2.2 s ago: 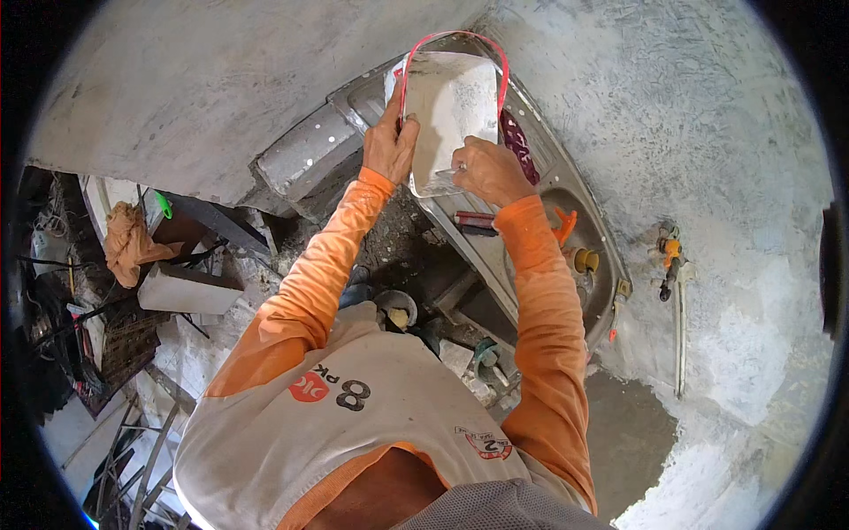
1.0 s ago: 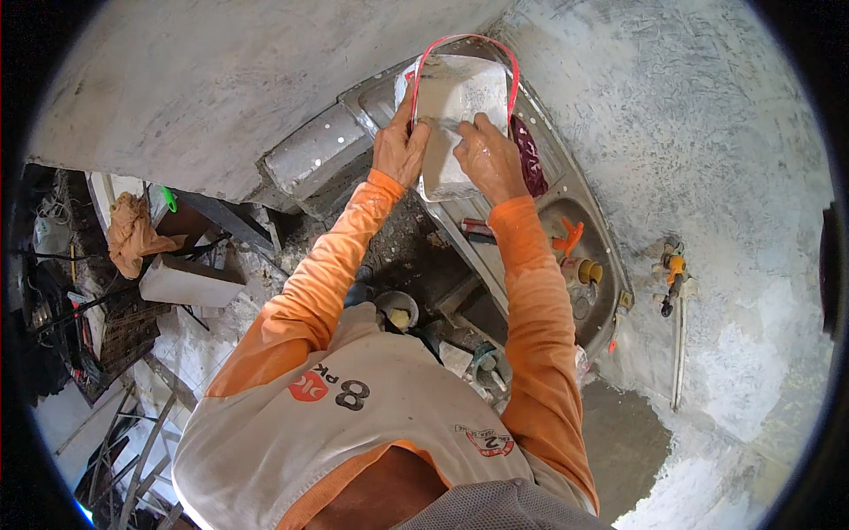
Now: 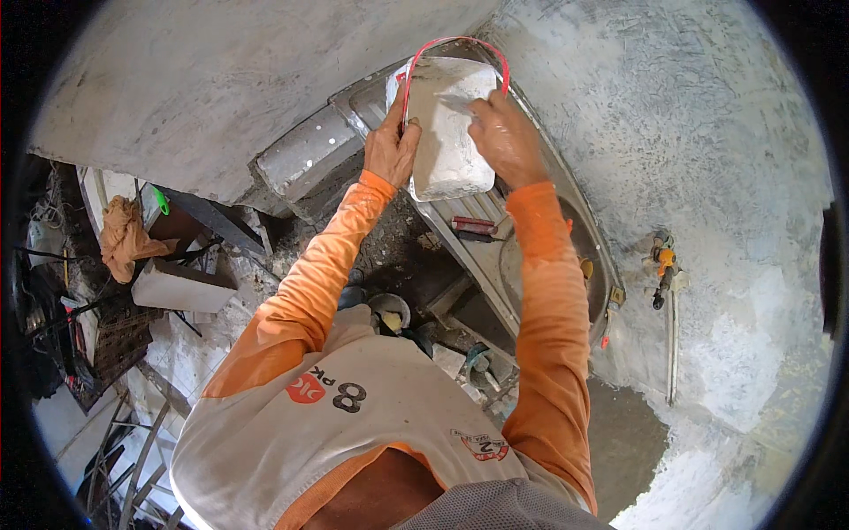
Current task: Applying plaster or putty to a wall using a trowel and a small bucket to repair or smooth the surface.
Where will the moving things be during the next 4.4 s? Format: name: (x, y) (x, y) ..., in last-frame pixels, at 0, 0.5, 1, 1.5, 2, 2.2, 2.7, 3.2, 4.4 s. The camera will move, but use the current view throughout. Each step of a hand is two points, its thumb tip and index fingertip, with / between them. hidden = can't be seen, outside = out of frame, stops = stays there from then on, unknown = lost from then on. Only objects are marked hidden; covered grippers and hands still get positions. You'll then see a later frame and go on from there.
metal putty knife: (463, 106) (447, 153) (443, 178) (456, 145) (432, 185) (441, 182) (445, 184) (445, 142) (449, 175)
right hand: (476, 127)/(476, 115) (455, 170)/(456, 160) (456, 178)/(460, 172) (467, 157)/(468, 149) (446, 193)/(446, 183) (452, 187)/(458, 183) (456, 188)/(463, 183) (455, 145)/(460, 140) (460, 181)/(463, 174)

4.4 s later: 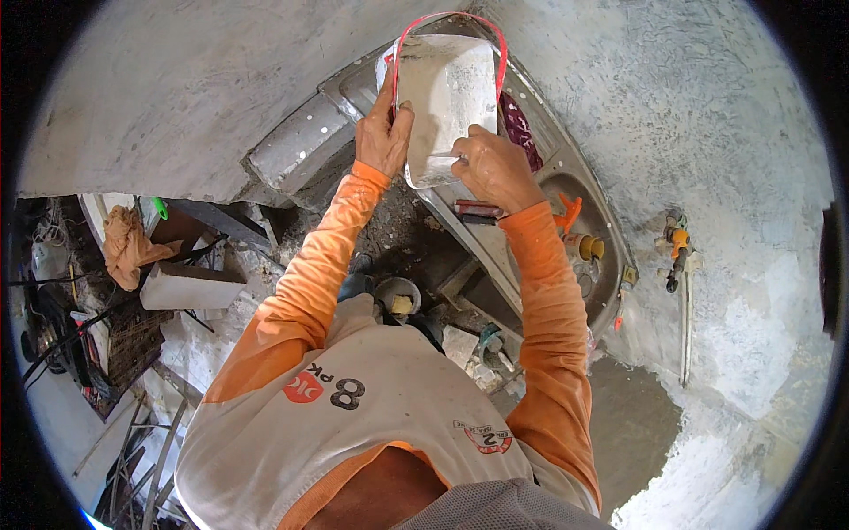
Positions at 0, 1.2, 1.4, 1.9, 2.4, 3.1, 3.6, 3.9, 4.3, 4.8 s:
metal putty knife: (447, 158) (443, 138) (458, 128) (423, 144) (426, 137) (422, 122) (413, 133) (437, 123) (456, 106) (445, 144)
left hand: (406, 106)/(391, 70) (406, 102)/(390, 65) (407, 105)/(391, 68) (408, 107)/(393, 70) (398, 103)/(389, 74) (400, 97)/(392, 88) (396, 99)/(387, 80) (396, 101)/(387, 76) (403, 109)/(389, 75) (408, 108)/(394, 70)
right hand: (459, 164)/(462, 156) (451, 142)/(453, 133) (461, 135)/(464, 133) (431, 148)/(437, 143) (428, 152)/(433, 149) (421, 142)/(428, 136) (414, 147)/(420, 142) (441, 139)/(449, 136) (470, 126)/(469, 111) (460, 158)/(460, 155)

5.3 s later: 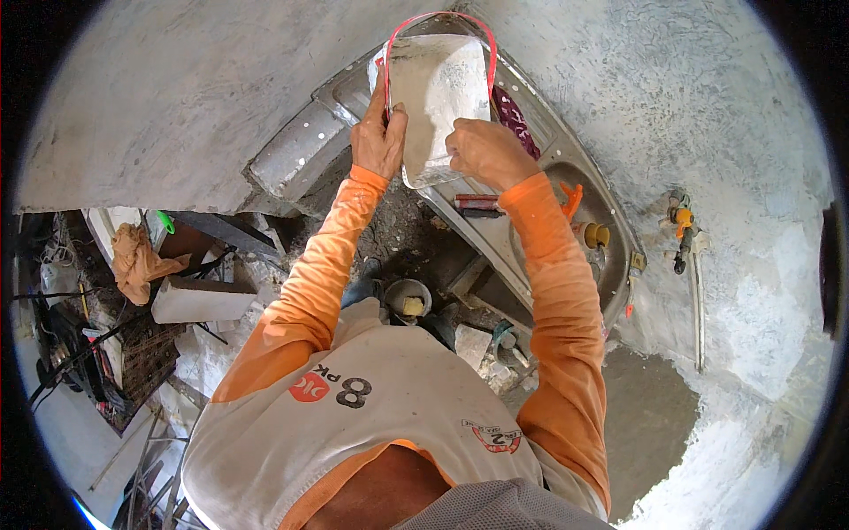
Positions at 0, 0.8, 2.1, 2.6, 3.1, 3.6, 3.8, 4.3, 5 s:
white rectangular bucket with red handle: (435, 106) (437, 104) (436, 105) (431, 110) (445, 105) (441, 106) (434, 105) (414, 104) (458, 270)
metal putty knife: (444, 154) (426, 159) (443, 151) (427, 88) (426, 145) (433, 153) (447, 125) (463, 208) (483, 346)
left hand: (399, 107)/(382, 73) (402, 108)/(384, 70) (399, 109)/(383, 70) (397, 107)/(384, 80) (403, 109)/(390, 77) (402, 109)/(387, 77) (396, 111)/(376, 74) (368, 87)/(363, 73) (404, 247)/(416, 230)
right hand: (459, 158)/(462, 152) (441, 171)/(441, 158) (459, 160)/(459, 154) (444, 112)/(441, 101) (433, 166)/(431, 159) (447, 163)/(450, 163) (452, 148)/(457, 145) (435, 187)/(440, 185) (465, 368)/(483, 361)

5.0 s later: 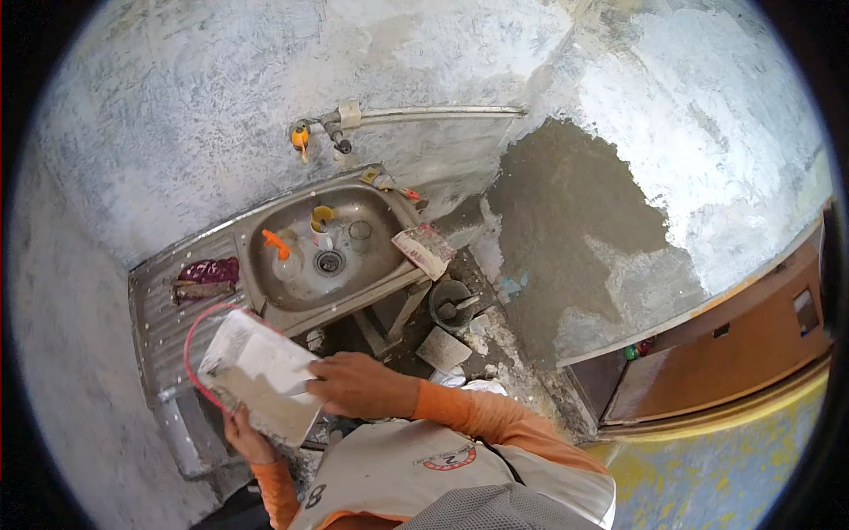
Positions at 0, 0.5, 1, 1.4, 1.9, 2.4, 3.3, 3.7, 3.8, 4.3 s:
white rectangular bucket with red handle: (261, 378) (447, 383) (535, 391) (548, 399) (539, 425) (546, 440) (522, 442) stops
metal putty knife: (305, 388) (499, 405) (543, 415) (542, 429) (529, 440) (541, 459) (509, 468) (541, 483) (550, 492) (563, 498)
left hand: (241, 406)/(237, 391) (395, 401)/(390, 388) (486, 401)/(482, 388) (507, 403)/(506, 391) (503, 420)/(500, 413) (518, 432)/(512, 423) (507, 434)/(504, 428) (505, 429)/(503, 413) (503, 433)/(504, 417) (518, 479)/(539, 470)
right hand: (325, 408)/(317, 393) (504, 422)/(509, 413) (552, 425)/(555, 422) (549, 439)/(552, 436) (529, 453)/(533, 451) (539, 471)/(542, 464) (508, 466)/(511, 471) (538, 480)/(539, 492) (542, 488)/(540, 496) (546, 489)/(547, 490)

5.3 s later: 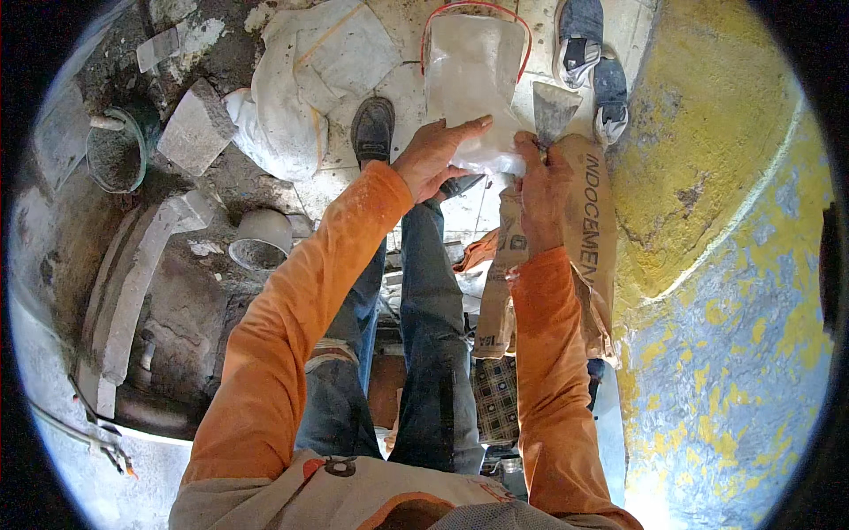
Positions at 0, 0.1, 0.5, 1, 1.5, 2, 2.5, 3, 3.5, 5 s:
white rectangular bucket with red handle: (474, 66) (474, 66) (474, 66) (474, 66) (474, 66) (472, 64) (461, 68) stops
metal putty knife: (552, 117) (553, 109) (543, 128) (508, 191) (554, 158) (557, 172) (581, 192) (558, 219) (513, 181) (478, 62)
translucent plastic bag of white powder: (486, 135) (485, 133) (475, 136) (472, 135) (496, 114) (489, 119) (510, 132) (501, 169) (283, 233) (204, 252)
left hand: (488, 122)/(482, 126) (487, 124)/(479, 124) (467, 141)/(460, 141) (460, 141)/(457, 147) (428, 67)/(398, 45) (429, 40)/(418, 25) (414, 46)/(404, 32) (466, 145)/(460, 141) (265, 233)/(251, 231) (227, 72)/(197, 45)
right hand: (523, 139)/(521, 141) (524, 134)/(522, 138) (519, 149)/(514, 159) (491, 189)/(507, 179) (516, 167)/(517, 169) (528, 181)/(522, 191) (535, 190)/(531, 202) (521, 224)/(511, 221) (505, 206)/(514, 193) (475, 65)/(483, 59)

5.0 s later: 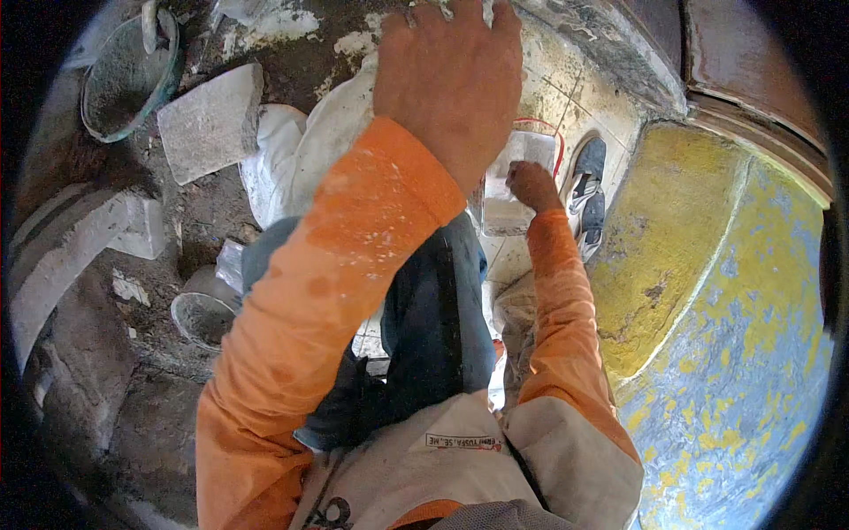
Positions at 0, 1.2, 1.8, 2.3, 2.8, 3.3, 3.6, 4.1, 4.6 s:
metal putty knife: (511, 179) (510, 188) (526, 158) (516, 191) (498, 161) (518, 202) (519, 147) (514, 205) (511, 190)
left hand: (496, 60)/(487, 12) (516, 79)/(490, 40) (511, 85)/(501, 62) (523, 87)/(511, 64) (520, 93)/(510, 70) (533, 84)/(521, 72) (537, 94)/(528, 78) (540, 101)/(528, 85) (547, 112)/(532, 89)
right hand: (509, 181)/(515, 177) (507, 194)/(513, 191) (520, 169)/(525, 162) (513, 199)/(517, 194) (497, 175)/(498, 164) (514, 211)/(518, 202) (519, 164)/(521, 151) (518, 213)/(520, 203) (513, 199)/(518, 194)

